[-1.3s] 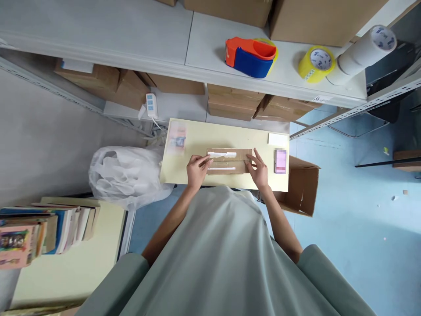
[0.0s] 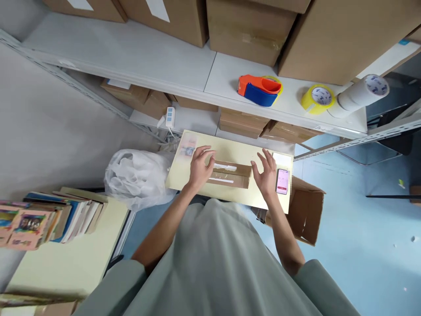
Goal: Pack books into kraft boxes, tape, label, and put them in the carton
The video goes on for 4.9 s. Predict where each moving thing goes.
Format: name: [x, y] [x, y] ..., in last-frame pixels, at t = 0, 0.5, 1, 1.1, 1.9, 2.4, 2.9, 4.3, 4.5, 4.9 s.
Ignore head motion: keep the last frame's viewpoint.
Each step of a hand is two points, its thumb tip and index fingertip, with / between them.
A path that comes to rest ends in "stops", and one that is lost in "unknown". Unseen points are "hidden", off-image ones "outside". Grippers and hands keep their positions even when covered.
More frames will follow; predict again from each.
orange and blue tape dispenser: [260, 90] [258, 89] [240, 117] [231, 133] [200, 169] [201, 173] [217, 170] [210, 172] [213, 172] [230, 174]
left hand: [212, 156]/[216, 154] [228, 112]/[237, 111] [193, 132]/[199, 125] [186, 137]/[191, 129] [160, 162]/[168, 159] [170, 159]/[179, 165] [194, 164]/[202, 169] [211, 180]/[214, 164] [215, 176]/[218, 167] [215, 180]/[217, 171]
right hand: [252, 162]/[254, 154] [250, 95]/[260, 84] [231, 126]/[248, 114] [221, 144]/[239, 130] [190, 184]/[206, 166] [193, 183]/[209, 169] [207, 172]/[229, 172] [203, 174]/[221, 173] [207, 174]/[225, 174] [225, 177]/[239, 177]

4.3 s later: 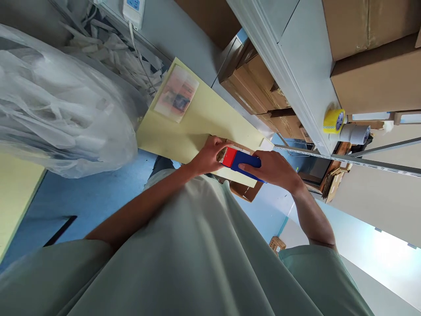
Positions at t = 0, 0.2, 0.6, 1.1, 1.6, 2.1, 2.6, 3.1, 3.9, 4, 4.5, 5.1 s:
small kraft cardboard box: [227, 149] [226, 150] [226, 153] [227, 153] [225, 152] [223, 153] [226, 154] [229, 153] [241, 160] [241, 160] [241, 160] [235, 153]
orange and blue tape dispenser: [243, 163] [245, 163] [247, 163] [241, 160] [265, 168] [260, 166] [247, 164] [249, 164] [312, 112] [312, 99] [309, 88] [309, 88]
left hand: [222, 162]/[232, 145] [222, 155]/[229, 148] [221, 160]/[225, 150] [225, 150]/[216, 145] [214, 144]/[210, 141] [212, 144]/[207, 141] [215, 144]/[209, 141] [217, 144]/[212, 143] [329, 117]/[330, 113] [337, 110]/[337, 107] [254, 122]/[257, 115] [223, 153]/[212, 150]
right hand: [239, 165]/[252, 166] [242, 165]/[255, 168] [245, 165]/[254, 168] [244, 162]/[246, 160] [269, 169]/[271, 173] [262, 167]/[265, 169] [248, 165]/[251, 166] [245, 166]/[248, 167] [318, 120]/[318, 122] [318, 105]/[320, 107] [301, 123]/[312, 112] [238, 158]/[245, 156]

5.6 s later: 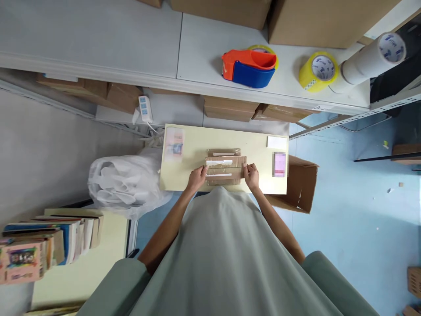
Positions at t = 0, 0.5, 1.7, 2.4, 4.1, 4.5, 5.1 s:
small kraft cardboard box: [225, 167] [225, 145] [225, 148] [221, 160] [218, 158] [222, 157] [229, 161]
pink book in translucent sleeve: [174, 145] [174, 145] [174, 145] [174, 145] [176, 141] [183, 142] [225, 153]
left hand: [207, 167]/[207, 175] [201, 166]/[204, 161] [200, 155]/[198, 153] [196, 161]/[195, 163] [170, 146]/[170, 145] [169, 151]/[166, 151] [212, 154]/[213, 155]
right hand: [245, 163]/[243, 172] [249, 161]/[245, 163] [251, 156]/[248, 156] [247, 163]/[248, 169] [242, 160]/[245, 159] [246, 161]/[243, 159] [250, 163]/[247, 160]

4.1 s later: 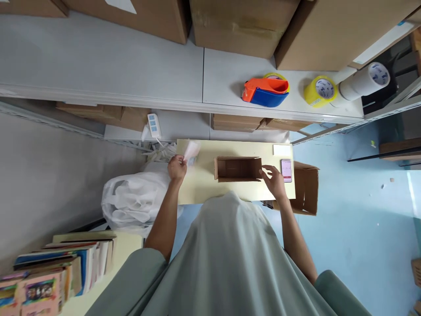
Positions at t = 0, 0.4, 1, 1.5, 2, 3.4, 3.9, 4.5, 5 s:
pink book in translucent sleeve: [190, 154] [205, 156] [247, 164] [243, 165] [243, 171] [235, 163] hidden hidden hidden
left hand: [185, 160]/[185, 158] [192, 165]/[190, 166] [234, 166]/[234, 167] [235, 166]/[237, 166] [235, 172]/[237, 174] [224, 169]/[215, 152] [221, 172]/[220, 167] [222, 173]/[224, 171] [221, 173]/[223, 170]
right hand: [260, 169]/[260, 168] [261, 169]/[257, 167] [264, 171]/[260, 168] [264, 170]/[260, 167] [264, 172]/[260, 169] [253, 168]/[253, 163] [254, 171]/[251, 166] [257, 171]/[258, 171] [260, 171]/[258, 171]

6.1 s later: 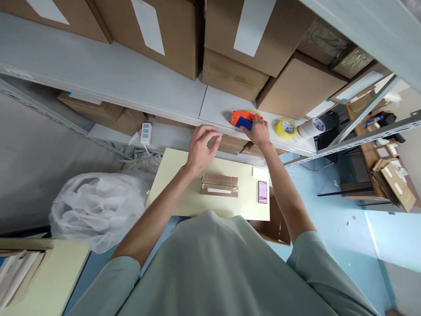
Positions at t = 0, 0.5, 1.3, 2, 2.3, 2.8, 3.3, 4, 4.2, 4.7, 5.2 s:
orange and blue tape dispenser: [245, 120] [235, 148] [227, 174] [226, 180] [228, 187] [224, 196] [235, 187] [218, 181] stops
left hand: [219, 137]/[222, 136] [192, 161]/[198, 160] [197, 179]/[198, 173] [197, 184]/[197, 178] [190, 187]/[195, 185] [196, 189]/[199, 193] [188, 186]/[191, 191] [203, 182]/[201, 187] [205, 183]/[203, 186] [205, 193]/[203, 176] [210, 187]/[212, 176]
right hand: [239, 123]/[249, 117] [227, 157]/[237, 146] [216, 185]/[224, 169] [215, 190]/[223, 178] [220, 198]/[226, 183] [215, 201]/[225, 194] [216, 190]/[236, 189] [202, 183]/[220, 182] [202, 182]/[219, 181] [204, 183]/[220, 181] [206, 185]/[222, 181]

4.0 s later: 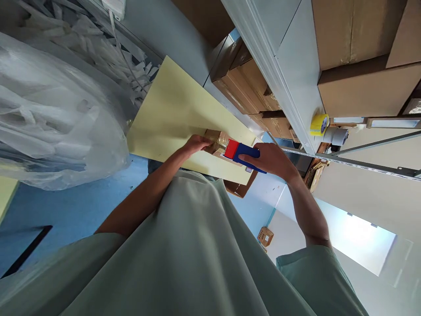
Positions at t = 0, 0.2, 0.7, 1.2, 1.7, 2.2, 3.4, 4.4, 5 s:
orange and blue tape dispenser: [244, 154] [242, 154] [243, 154] [243, 155] [253, 154] [245, 158] [261, 173] [250, 163] [245, 162]
left hand: [217, 142]/[210, 145] [216, 143]/[211, 145] [215, 154]/[215, 133] [220, 150]/[227, 139] [216, 150]/[224, 139] [214, 151]/[219, 134] [219, 141]/[212, 137] [222, 142]/[215, 143] [197, 151]/[199, 145]
right hand: [237, 156]/[253, 160] [237, 154]/[251, 158] [238, 155]/[253, 159] [239, 158]/[253, 159] [249, 156]/[261, 160] [243, 158]/[247, 159] [259, 172]/[260, 176] [249, 164]/[247, 168] [249, 163]/[240, 163]

